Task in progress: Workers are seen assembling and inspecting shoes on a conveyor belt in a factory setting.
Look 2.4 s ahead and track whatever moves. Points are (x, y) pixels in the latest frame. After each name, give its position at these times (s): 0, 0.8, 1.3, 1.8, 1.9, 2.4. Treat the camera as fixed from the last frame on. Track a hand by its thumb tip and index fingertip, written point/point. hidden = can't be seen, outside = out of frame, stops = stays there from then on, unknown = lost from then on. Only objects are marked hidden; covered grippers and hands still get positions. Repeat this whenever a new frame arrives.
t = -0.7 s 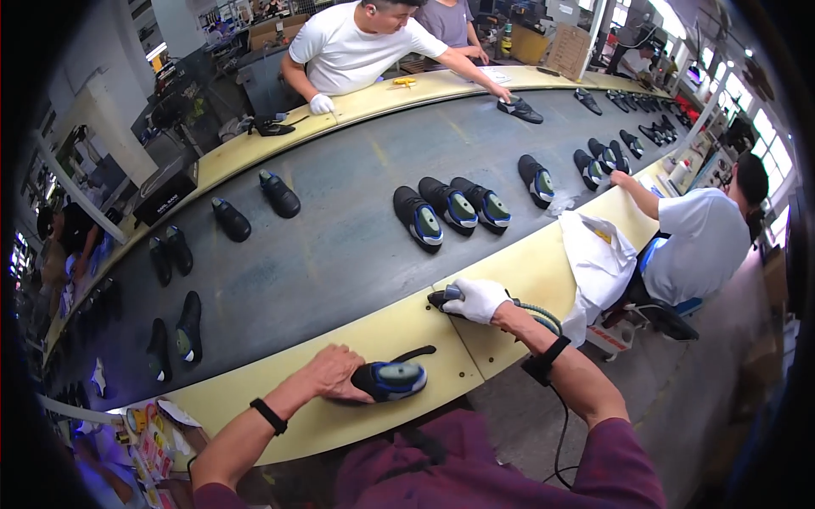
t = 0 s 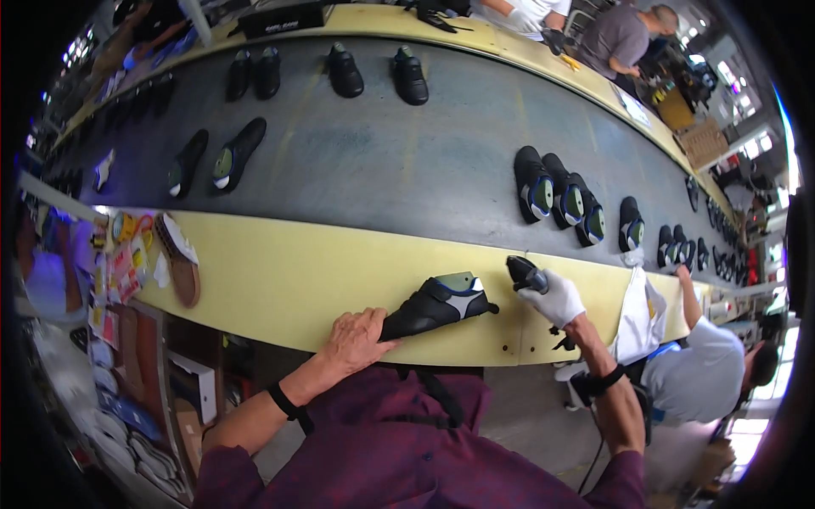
black shoe with green insole: (436, 307) (407, 313) (426, 308) (450, 314) (459, 321) (413, 257)
black handheld steam iron: (531, 282) (456, 287) (481, 282) (562, 285) (566, 285) (582, 291)
left hand: (399, 347)/(381, 313) (369, 350)/(355, 338) (390, 336)/(381, 326) (469, 315)/(438, 292) (474, 336)/(452, 295) (421, 314)/(381, 273)
right hand: (519, 292)/(535, 284) (444, 302)/(476, 294) (469, 286)/(489, 283) (565, 274)/(578, 264) (564, 279)/(577, 261) (412, 337)/(416, 310)

